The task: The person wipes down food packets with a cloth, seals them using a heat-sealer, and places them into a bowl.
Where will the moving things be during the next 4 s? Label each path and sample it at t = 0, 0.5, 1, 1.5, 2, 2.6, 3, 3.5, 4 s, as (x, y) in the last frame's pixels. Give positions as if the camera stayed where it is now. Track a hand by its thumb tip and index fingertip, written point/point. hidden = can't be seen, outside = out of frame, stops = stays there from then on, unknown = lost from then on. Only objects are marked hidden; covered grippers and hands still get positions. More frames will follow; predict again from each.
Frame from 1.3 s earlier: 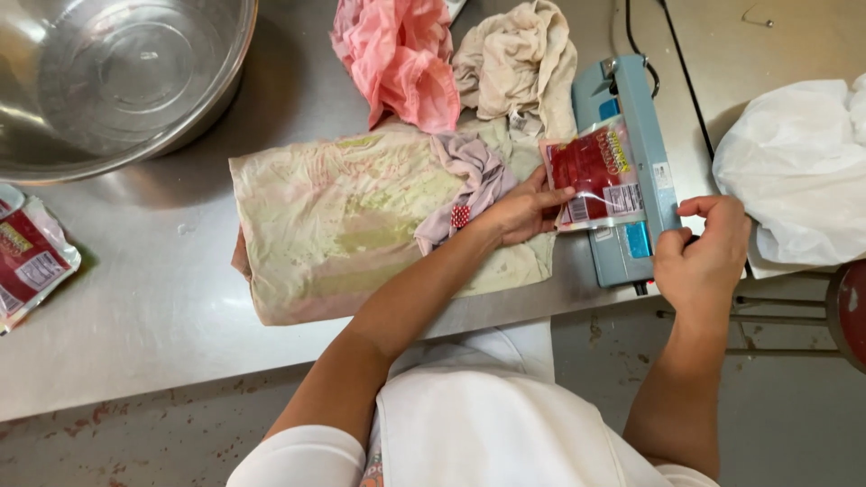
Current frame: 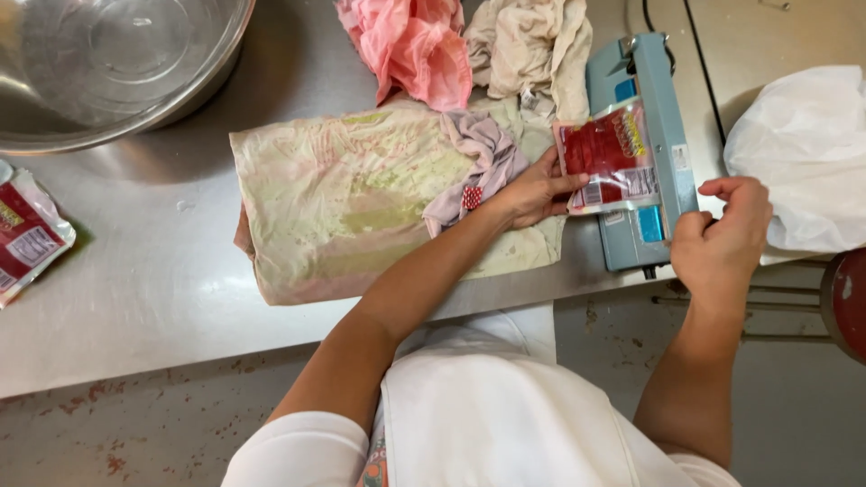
red food packet: (606, 158) (607, 157) (608, 156) (436, 181) (378, 217) (344, 179) (357, 188) (374, 215) (360, 235)
lilac wiping cloth: (475, 165) (475, 165) (475, 165) (475, 165) (456, 226) (399, 202) (406, 211) (413, 179) (418, 190)
left hand: (586, 181)/(581, 144) (587, 176)/(580, 140) (601, 165)/(584, 139) (420, 185)/(419, 151) (323, 244)/(309, 244) (319, 232)/(312, 235) (318, 237)/(312, 239) (317, 237)/(311, 240) (308, 237)/(308, 244)
right hand: (708, 223)/(709, 197) (707, 220)/(706, 197) (712, 218)/(697, 200) (622, 180)/(610, 165) (460, 161)/(451, 160) (333, 252)/(316, 231) (331, 257)/(319, 237) (406, 186)/(389, 159) (348, 200)/(347, 170)

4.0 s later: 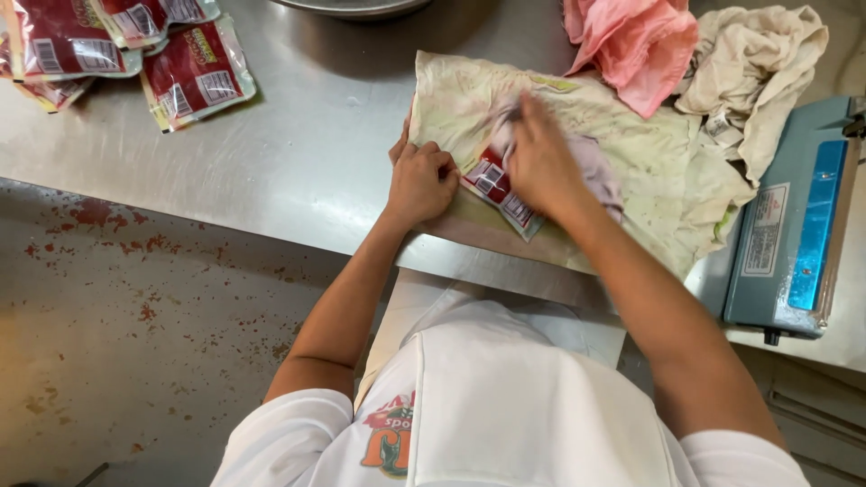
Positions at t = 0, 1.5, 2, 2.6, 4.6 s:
red food packet: (501, 187) (518, 163) (517, 166) (517, 155) outside
lilac wiping cloth: (575, 165) (663, 219) (664, 226) (666, 218) (652, 221)
left hand: (453, 170)/(449, 176) (524, 234)/(531, 219) (528, 226)/(529, 222) (530, 203)/(523, 203) outside
right hand: (509, 149)/(515, 121) (589, 223)/(589, 187) (586, 225)/(595, 197) (602, 196)/(623, 180) (593, 208)/(605, 181)

